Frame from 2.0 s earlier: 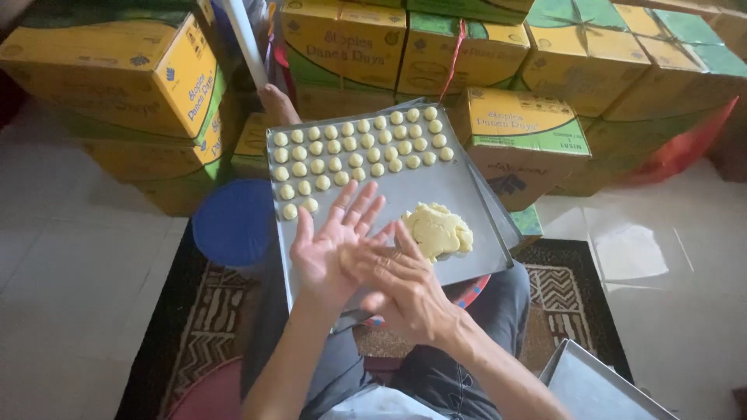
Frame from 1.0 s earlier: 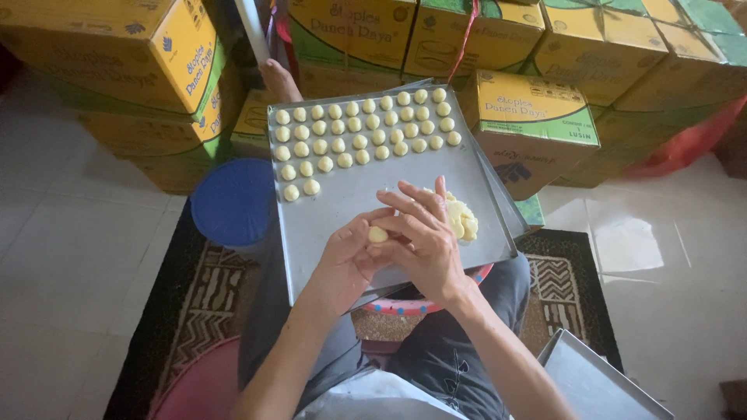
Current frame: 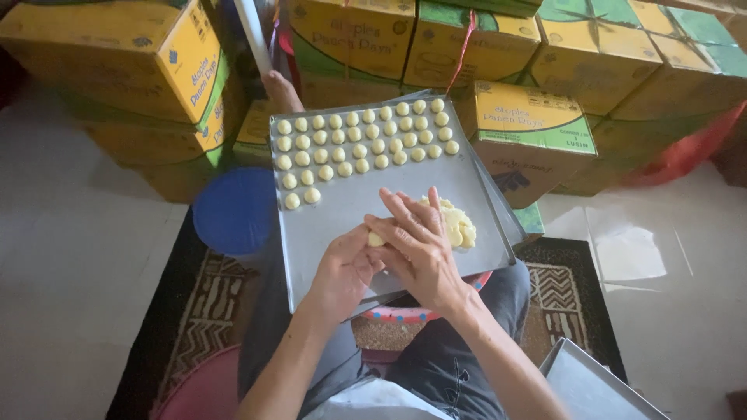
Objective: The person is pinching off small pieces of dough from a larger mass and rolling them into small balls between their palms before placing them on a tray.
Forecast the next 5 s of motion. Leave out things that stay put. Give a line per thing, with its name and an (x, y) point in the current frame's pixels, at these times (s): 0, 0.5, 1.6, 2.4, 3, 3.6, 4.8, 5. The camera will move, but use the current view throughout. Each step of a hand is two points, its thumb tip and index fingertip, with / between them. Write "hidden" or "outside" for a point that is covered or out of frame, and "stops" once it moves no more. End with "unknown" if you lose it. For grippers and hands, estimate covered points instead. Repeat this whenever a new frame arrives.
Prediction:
small pale yellow dough ball: (376, 239) hidden hidden (352, 258) (360, 249) (373, 246) (379, 247) (379, 243)
left hand: (362, 221)/(392, 229) (340, 216)/(395, 194) (315, 214)/(372, 194) (307, 209)/(361, 189) (319, 218)/(376, 200) (364, 227)/(386, 249) (363, 225)/(394, 246) (367, 233)/(392, 248)
right hand: (370, 253)/(367, 220) (346, 323)/(321, 253) (350, 329)/(321, 270) (377, 305)/(353, 259) (360, 269)/(353, 233) (361, 262)/(366, 234) (360, 263)/(367, 234) (362, 262)/(369, 225)

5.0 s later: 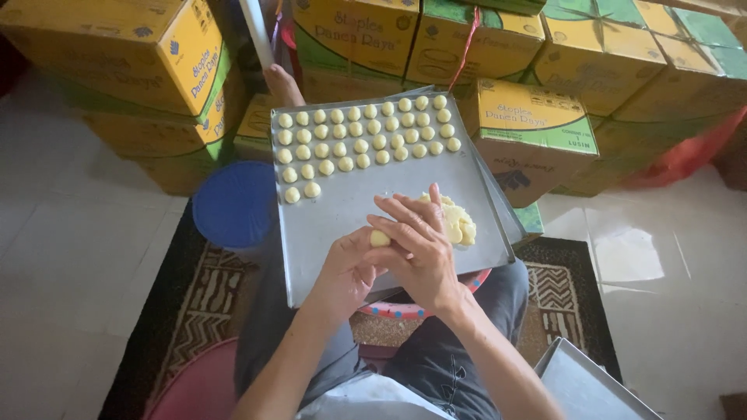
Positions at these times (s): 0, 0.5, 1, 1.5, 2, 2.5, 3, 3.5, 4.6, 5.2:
small pale yellow dough ball: (379, 238) (365, 245) (358, 254) (350, 263) (354, 244) (353, 240) (344, 186) (327, 186) stops
left hand: (368, 228)/(393, 244) (330, 210)/(385, 200) (300, 204)/(356, 183) (306, 209)/(358, 194) (315, 210)/(370, 193) (340, 226)/(372, 218) (334, 251)/(349, 236) (337, 252)/(351, 237) (341, 250)/(350, 241) (344, 253)/(355, 243)
right hand: (362, 256)/(370, 220) (356, 259)/(357, 232) (362, 335)/(326, 283) (371, 298)/(347, 261) (345, 261)/(347, 233) (341, 257)/(349, 230) (347, 197)/(341, 179) (336, 191)/(325, 175) (369, 258)/(371, 260) (456, 212)/(449, 206)

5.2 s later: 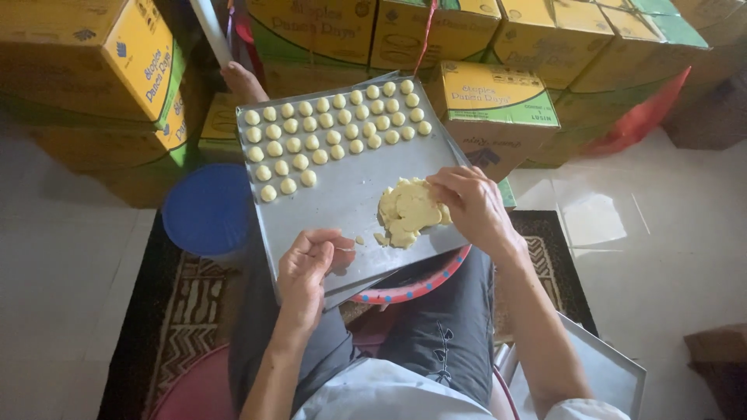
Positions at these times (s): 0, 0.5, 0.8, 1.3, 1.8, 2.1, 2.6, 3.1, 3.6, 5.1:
small pale yellow dough ball: hidden hidden hidden (436, 183) (445, 168) (389, 211) (360, 211) (356, 215) (360, 224) (349, 228)
left hand: (330, 243)/(339, 232) (332, 243)/(341, 231) (332, 244)/(340, 234) (331, 244)/(341, 233) (337, 243)/(345, 232) (366, 223)/(372, 206) (360, 218)/(362, 198) (347, 211)/(361, 199) (352, 214)/(369, 210) (343, 220)/(354, 213)
right hand: (434, 191)/(427, 186) (432, 195)/(426, 184) (440, 186)/(429, 176) (441, 179)/(431, 175) (447, 170)/(446, 157) (391, 221)/(392, 198) (369, 219)/(361, 210) (365, 218)/(358, 206) (358, 230)/(352, 212) (374, 208)/(367, 201)

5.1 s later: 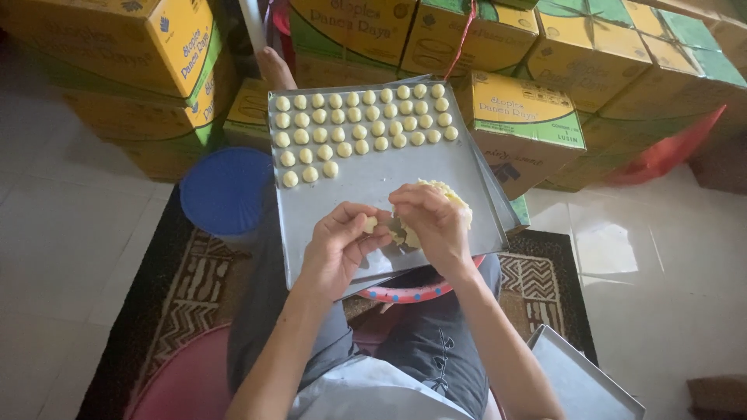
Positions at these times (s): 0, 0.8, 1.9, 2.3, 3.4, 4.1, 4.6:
small pale yellow dough ball: (369, 224) hidden hidden hidden hidden hidden (348, 227)
left hand: (365, 216)/(375, 210) (348, 205)/(388, 190) (292, 175)/(344, 142) (293, 180)/(342, 148) (295, 181)/(345, 154) (302, 184)/(355, 161) (307, 188)/(370, 167)
right hand: (397, 208)/(391, 200) (371, 227)/(364, 214) (346, 304)/(318, 244) (348, 300)/(318, 242) (346, 310)/(315, 253) (350, 302)/(317, 248) (348, 243)/(338, 209)

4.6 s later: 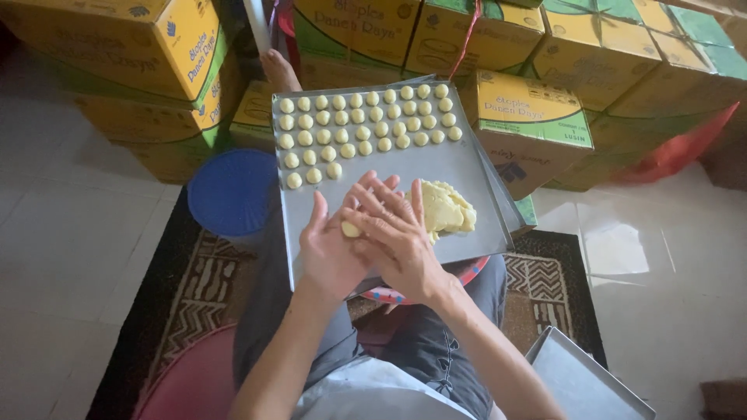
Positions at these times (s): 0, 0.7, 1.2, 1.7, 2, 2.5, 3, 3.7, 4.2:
small pale yellow dough ball: (350, 229) (375, 222) (374, 222) (374, 226) (376, 218) (377, 229) (360, 225) hidden hidden
left hand: (309, 190)/(372, 169) (358, 207)/(390, 218) (366, 209)/(386, 210) (360, 200)/(384, 233) (370, 203)/(391, 210) (310, 205)/(331, 193) (315, 199)/(346, 178) (315, 186)/(364, 159) (297, 191)/(359, 160)
right hand: (350, 245)/(340, 211) (361, 237)/(366, 213) (364, 241)/(374, 195) (364, 239)/(368, 215) (364, 232)/(365, 207) (373, 237)/(371, 231) (361, 230)/(356, 215) (349, 300)/(318, 237) (352, 276)/(330, 215)

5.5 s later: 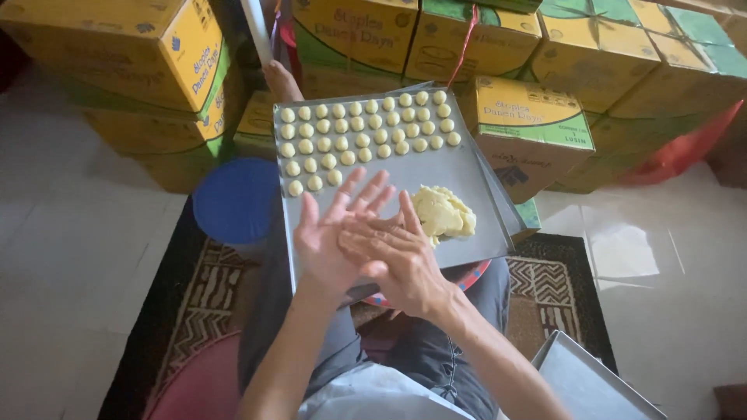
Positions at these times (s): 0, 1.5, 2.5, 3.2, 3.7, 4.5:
left hand: (301, 191)/(358, 165) (360, 207)/(386, 208) (365, 207)/(397, 221) (304, 198)/(360, 173) (291, 199)/(340, 175) (308, 201)/(360, 182)
right hand: (364, 281)/(340, 236) (364, 242)/(369, 202) (366, 238)/(371, 214) (343, 309)/(318, 254) (351, 302)/(338, 261) (357, 282)/(335, 239)

